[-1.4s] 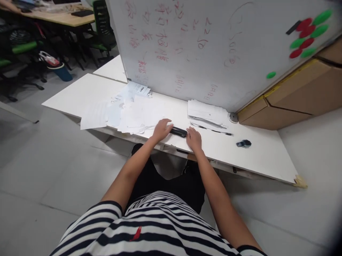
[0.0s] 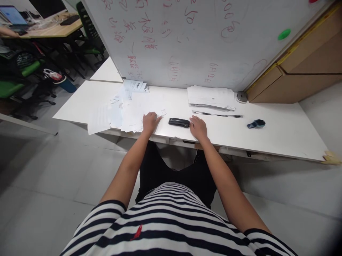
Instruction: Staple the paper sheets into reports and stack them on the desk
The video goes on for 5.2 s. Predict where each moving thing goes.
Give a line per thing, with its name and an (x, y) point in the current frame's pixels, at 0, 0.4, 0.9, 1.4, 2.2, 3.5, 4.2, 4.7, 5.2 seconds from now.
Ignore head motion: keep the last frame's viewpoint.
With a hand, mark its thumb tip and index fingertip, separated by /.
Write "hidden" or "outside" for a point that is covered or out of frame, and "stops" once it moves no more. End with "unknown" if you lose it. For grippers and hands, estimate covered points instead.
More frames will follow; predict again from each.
set of white paper sheets: (144, 112) (145, 111) (148, 114) (191, 145) (197, 123) (202, 146) (203, 142) (203, 142) (199, 141)
left hand: (160, 117)/(157, 118) (158, 116)/(157, 117) (160, 124)/(161, 123) (196, 169)/(198, 165) (179, 132)/(179, 130) (183, 127)/(184, 124) (184, 126)/(182, 120) stops
right hand: (191, 123)/(189, 119) (191, 123)/(189, 119) (207, 125)/(200, 124) (200, 154)/(197, 151) (204, 135)/(202, 131) (212, 155)/(211, 153) (211, 151)/(210, 152) (212, 150)/(211, 152) (208, 147)/(207, 150)

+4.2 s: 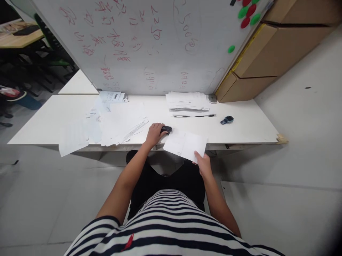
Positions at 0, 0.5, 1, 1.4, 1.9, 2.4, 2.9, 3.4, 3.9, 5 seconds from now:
left hand: (167, 132)/(165, 126) (167, 132)/(166, 127) (167, 133)/(167, 127) (165, 128)/(167, 127) (175, 119)/(168, 110) (176, 119)/(171, 110) (169, 114)/(166, 111) (168, 134)/(166, 125) (167, 131)/(162, 128) (163, 130)/(161, 128)

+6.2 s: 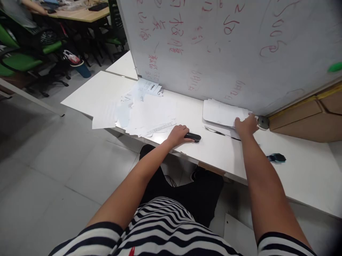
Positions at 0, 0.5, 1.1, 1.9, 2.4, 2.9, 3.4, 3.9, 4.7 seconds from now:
left hand: (194, 140)/(187, 134) (194, 140)/(189, 133) (163, 119)/(161, 113) (165, 122)/(163, 118) (166, 118)/(166, 112) (168, 119)/(165, 110) (170, 117)/(166, 112) (169, 115)/(166, 113) (166, 111)/(163, 112)
right hand: (237, 119)/(248, 114) (218, 144)/(223, 138) unknown

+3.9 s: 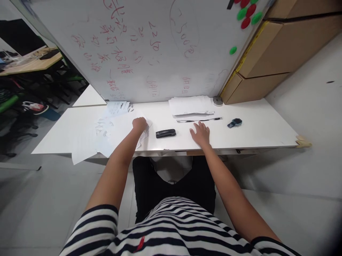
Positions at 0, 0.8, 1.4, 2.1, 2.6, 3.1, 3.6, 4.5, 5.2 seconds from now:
set of white paper sheets: (135, 127) (131, 128) (165, 154) (167, 146) (165, 140) (174, 149) (199, 158) (190, 154) (186, 153)
left hand: (144, 124)/(142, 123) (139, 121)/(138, 123) (142, 159)/(143, 163) (155, 149)/(156, 145) (160, 140)/(159, 137) (168, 149)/(169, 147) (172, 135)/(169, 129) (173, 140)/(170, 135) (174, 136)/(172, 133)
right hand: (192, 129)/(195, 124) (192, 129)/(194, 124) (180, 163)/(176, 155) (190, 150)/(187, 148) (178, 143)/(180, 141) (185, 153)/(185, 149) (207, 167)/(207, 165) (200, 159)/(200, 158) (194, 156)/(195, 154)

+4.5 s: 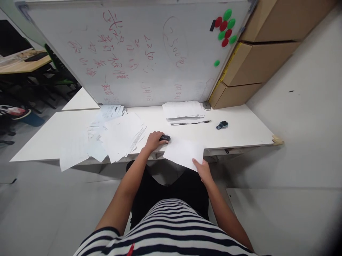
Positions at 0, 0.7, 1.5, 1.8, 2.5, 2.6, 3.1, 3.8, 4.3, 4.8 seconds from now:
set of white paper sheets: (184, 153) (180, 152) (179, 153) (179, 153) (181, 153) (182, 154) (192, 152) (188, 153) (188, 152) (191, 151)
left hand: (168, 142)/(164, 137) (168, 137)/(166, 135) (172, 130)/(169, 127) (167, 126)/(166, 125) (162, 138)/(158, 135) stops
right hand: (193, 158)/(193, 158) (188, 156)/(188, 154) (188, 158)/(187, 157) (188, 159)/(188, 157) (190, 159)/(189, 158) (190, 159)/(190, 158) (201, 160)/(200, 158) (197, 160)/(196, 160) (196, 161)/(195, 160) (200, 159)/(199, 157)

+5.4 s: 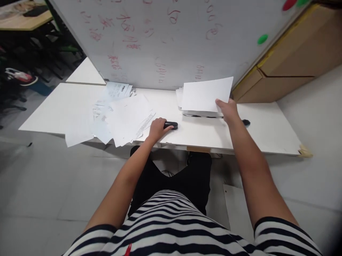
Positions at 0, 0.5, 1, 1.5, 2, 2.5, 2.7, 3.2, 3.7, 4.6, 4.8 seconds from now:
black stapler: (170, 125) (166, 123) (166, 122) (165, 123) (163, 124) (164, 128) (168, 129) (176, 130) stops
set of white paper sheets: (206, 96) (198, 99) stops
set of white paper sheets: (130, 116) (130, 116) (130, 116) (130, 116) (130, 116) (130, 116) (130, 116) (130, 116) (127, 119) (183, 137) (192, 157)
left hand: (172, 126)/(167, 124) (173, 126)/(167, 123) (173, 126)/(166, 123) (173, 126)/(166, 123) (173, 126)/(167, 123) (171, 126)/(167, 118) (167, 124)/(164, 116) (147, 116)/(138, 113) (135, 111)/(134, 113) (150, 114)/(151, 129) (166, 129)/(166, 141)
right hand: (215, 101)/(217, 99) (195, 106)/(196, 100) (189, 107)/(189, 104) (191, 109)/(190, 104) (190, 110)/(191, 105) (188, 131)/(188, 124) (188, 130)/(188, 124) (188, 130)/(188, 124) (188, 129)/(188, 124) (206, 142)/(203, 127) (208, 162)/(203, 151)

